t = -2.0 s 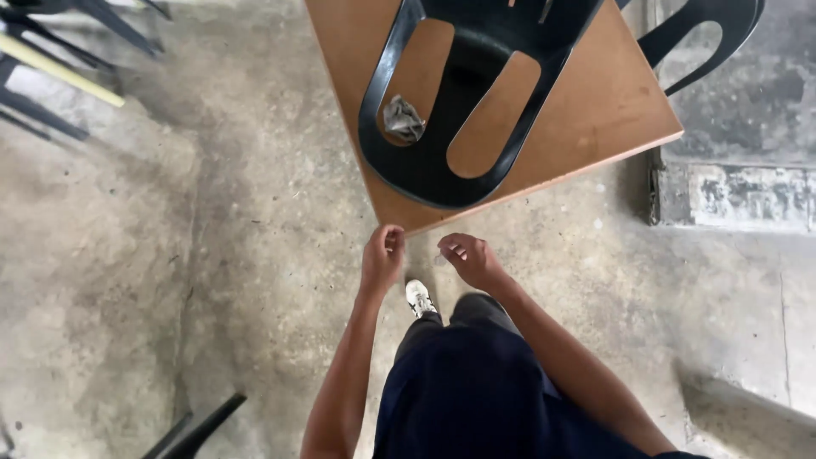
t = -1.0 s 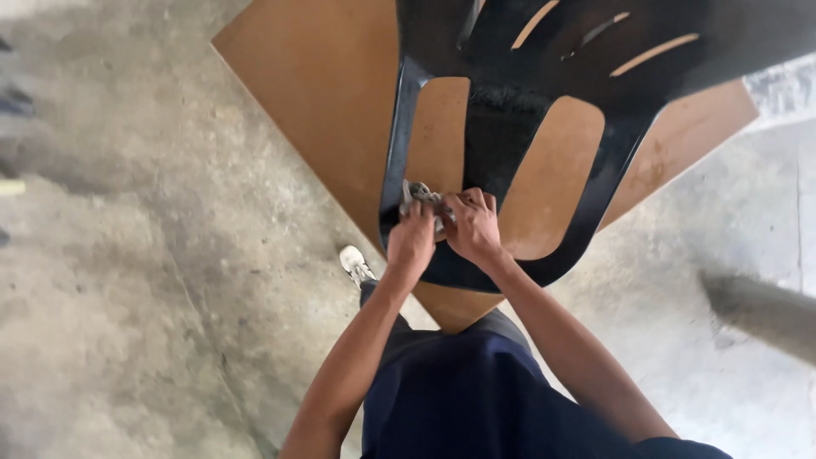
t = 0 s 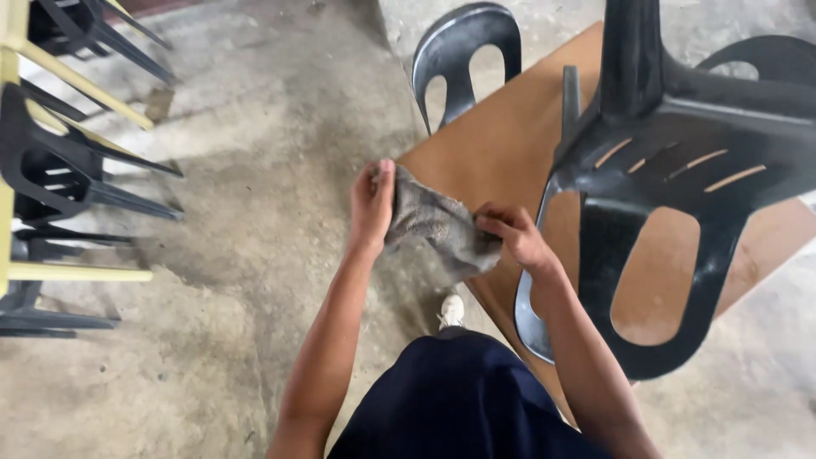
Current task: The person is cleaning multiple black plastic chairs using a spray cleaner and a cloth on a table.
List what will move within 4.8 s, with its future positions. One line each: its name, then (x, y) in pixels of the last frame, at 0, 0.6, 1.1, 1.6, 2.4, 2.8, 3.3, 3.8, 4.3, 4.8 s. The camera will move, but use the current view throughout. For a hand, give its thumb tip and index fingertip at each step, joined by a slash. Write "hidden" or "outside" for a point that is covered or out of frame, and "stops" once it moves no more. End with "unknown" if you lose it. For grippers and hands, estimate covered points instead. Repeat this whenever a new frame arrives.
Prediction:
black plastic chair: (644, 191) (644, 191) (608, 195) (578, 208) (575, 231) (601, 213) (550, 184) (576, 188) (592, 193) (601, 191)
grey cleaning cloth: (440, 227) (463, 102) outside outside (527, 8) (568, 17) (762, 92) (513, 203) (559, 293) (656, 352)
left hand: (388, 164)/(397, 174) (477, 90)/(478, 95) outside/(555, 21) outside outside/(535, 15) (574, 12)/outside (582, 52)/(595, 38) (565, 60)/(578, 9) (579, 191)/(576, 132) (595, 279)/(592, 235)
right hand: (479, 223)/(476, 225) (449, 129)/(465, 113) (514, 55)/(532, 35) outside (532, 78)/(531, 78) (588, 74)/(600, 66) (730, 120)/(732, 125) (487, 213)/(499, 207) (537, 311)/(554, 300) (621, 363)/(636, 351)

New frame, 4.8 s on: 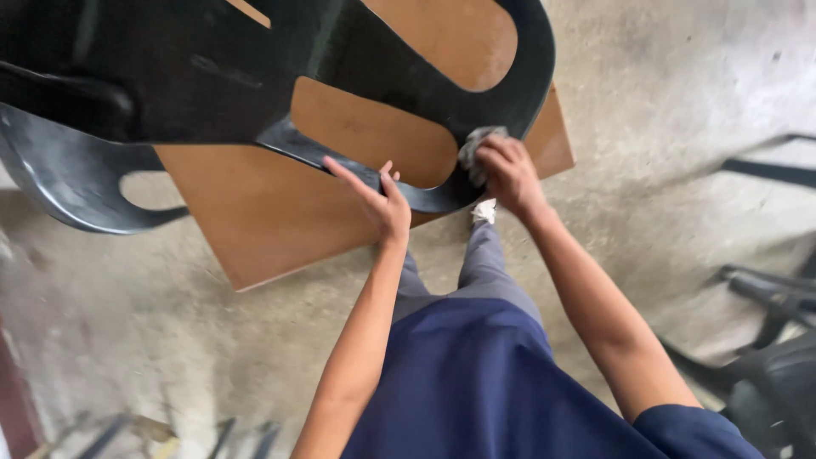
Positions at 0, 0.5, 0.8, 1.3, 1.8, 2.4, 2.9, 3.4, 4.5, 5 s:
black plastic chair: (306, 57) (318, 72) (283, 102) (213, 162) (221, 132) (198, 86) (217, 163) (199, 147) (153, 141) (118, 120)
grey cleaning cloth: (481, 150) (445, 134) (428, 202) (345, 267) (390, 253) (300, 63) (161, 14) outside outside (187, 115)
left hand: (383, 174)/(327, 163) (397, 200)/(397, 190) (324, 220)/(349, 215) (248, 222)/(282, 230) (268, 133)/(288, 142) (254, 85)/(193, 47) outside outside outside (195, 138)/(167, 112)
right hand: (490, 168)/(480, 152) (440, 156)/(426, 140) (409, 259)/(404, 215) (365, 289)/(337, 269) (380, 272)/(365, 237) (328, 124)/(299, 48) (222, 112)/outside (222, 183)/(218, 116) (172, 156)/(191, 128) (164, 143)/(194, 125)

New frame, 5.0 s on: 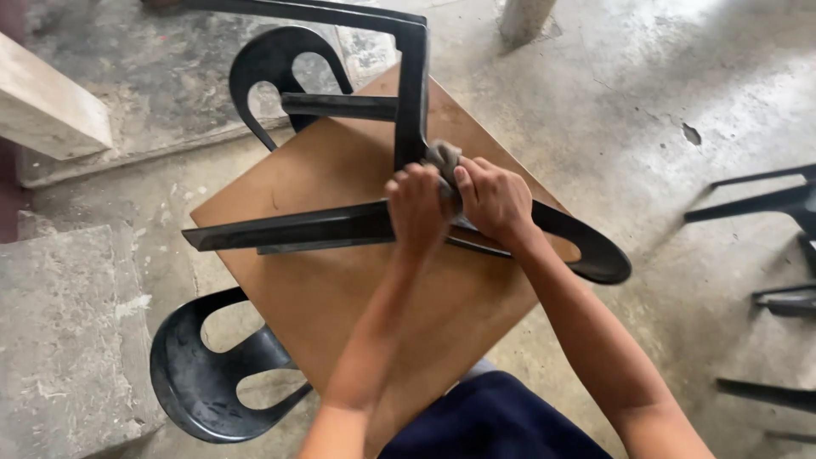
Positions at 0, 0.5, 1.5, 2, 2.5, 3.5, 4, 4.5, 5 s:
black plastic chair: (414, 172) (430, 188) (569, 139) (528, 124) (562, 163) (462, 179) (491, 126) (492, 119) (523, 68)
grey cleaning cloth: (442, 166) (522, 192) (570, 196) (566, 218) (510, 234) (473, 228) (491, 214) (493, 203) (521, 113)
left hand: (442, 184)/(431, 167) (521, 204)/(519, 189) (581, 207)/(564, 200) (585, 221)/(553, 211) (498, 229)/(501, 219) (471, 219)/(458, 214) (488, 205)/(478, 205) (496, 195)/(482, 199) (534, 119)/(510, 127)
right hand: (462, 166)/(460, 162) (567, 198)/(558, 214) (642, 176)/(577, 190) (635, 181)/(580, 192) (592, 210)/(616, 184) (516, 201)/(536, 202) (509, 180)/(521, 193) (514, 176)/(523, 183) (543, 102)/(518, 109)

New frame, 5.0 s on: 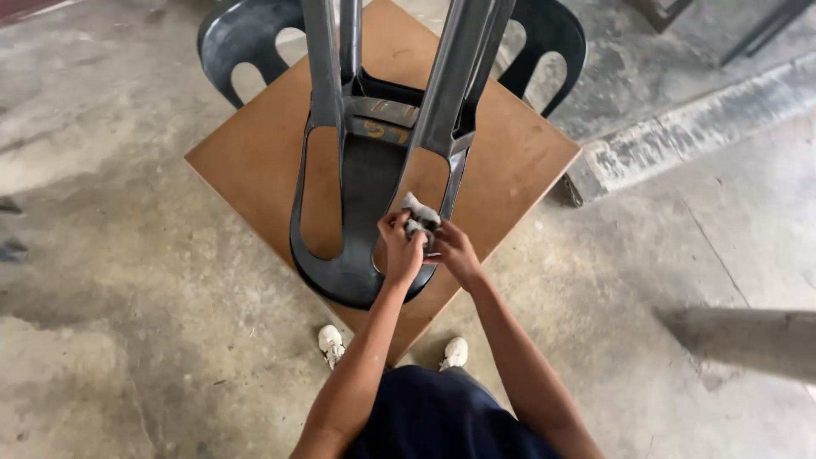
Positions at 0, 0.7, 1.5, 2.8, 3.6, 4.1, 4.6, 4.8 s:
black plastic chair: (379, 147) (379, 147) (410, 143) (403, 157) (389, 157) (411, 128) (417, 147) (419, 152)
grey cleaning cloth: (421, 221) (429, 160) (448, 125) (414, 135) outside (451, 83) (444, 191) (458, 188)
left hand: (417, 235)/(409, 215) (437, 169)/(416, 165) (447, 127)/(437, 137) (426, 144)/(429, 123) outside (443, 96)/(449, 74) (450, 195)/(433, 187) (468, 198)/(454, 184)
right hand: (431, 237)/(426, 219) (464, 161)/(450, 152) (448, 98)/(423, 124) (450, 69)/(417, 97) (441, 84)/(410, 91) (460, 65)/(425, 75) (474, 78)/(433, 96) (478, 78)/(436, 100)

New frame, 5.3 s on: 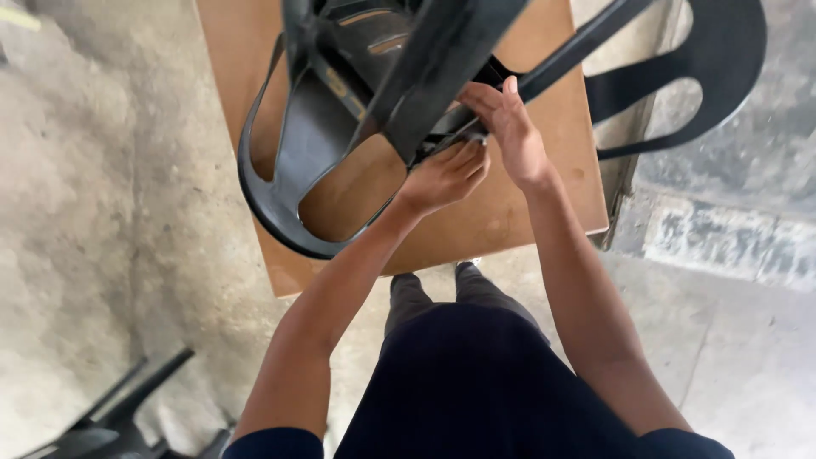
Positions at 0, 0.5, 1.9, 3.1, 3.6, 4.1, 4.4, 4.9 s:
black plastic chair: (363, 96) (343, 88) (327, 57) (337, 17) (327, 17) (336, 32) (339, 53) (330, 50)
grey cleaning cloth: (465, 140) (411, 156) (316, 36) (293, 57) (282, 69) (290, 74) (253, 130) (253, 147)
left hand: (473, 167)/(483, 156) (424, 187)/(433, 173) (293, 69)/(310, 41) (281, 98)/(299, 72) (277, 108)/(289, 81) (284, 111)/(297, 83) (252, 163)/(269, 143) (245, 177)/(270, 163)
right hand: (515, 81)/(454, 83) (471, 138)/(458, 132) (346, 107)/(301, 79) (319, 110)/(308, 77) (313, 113)/(293, 85) (310, 122)/(295, 101) (300, 129)/(308, 126) (287, 158)/(303, 143)

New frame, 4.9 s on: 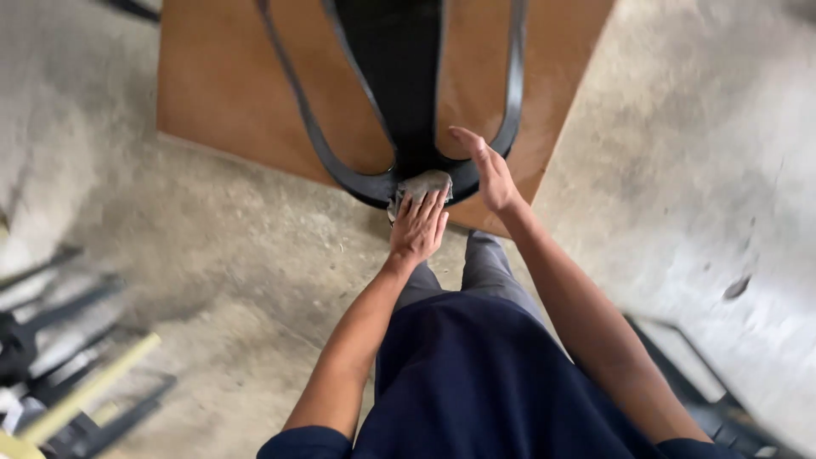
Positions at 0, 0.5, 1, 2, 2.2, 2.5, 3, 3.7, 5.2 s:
black plastic chair: (395, 38) (423, 36) (403, 42) (484, 119) (479, 125) (460, 99) (415, 83) (449, 116) (501, 53)
grey cleaning cloth: (422, 191) (507, 189) (529, 161) (449, 225) (467, 227) (409, 203) (337, 165) (240, 68) (367, 153)
left hand: (446, 214)/(445, 184) (504, 231)/(526, 207) (523, 213)/(538, 186) (432, 252)/(459, 232) (473, 253)/(495, 236) (388, 221)/(416, 210) (333, 174)/(320, 157) (238, 59)/(234, 56) (361, 144)/(343, 137)
right hand: (479, 143)/(456, 130) (564, 215)/(576, 189) (549, 210)/(553, 188) (514, 229)/(537, 205) (523, 236)/(533, 207) (486, 228)/(501, 209) (348, 146)/(338, 134) (383, 151)/(382, 154) (407, 151)/(382, 147)

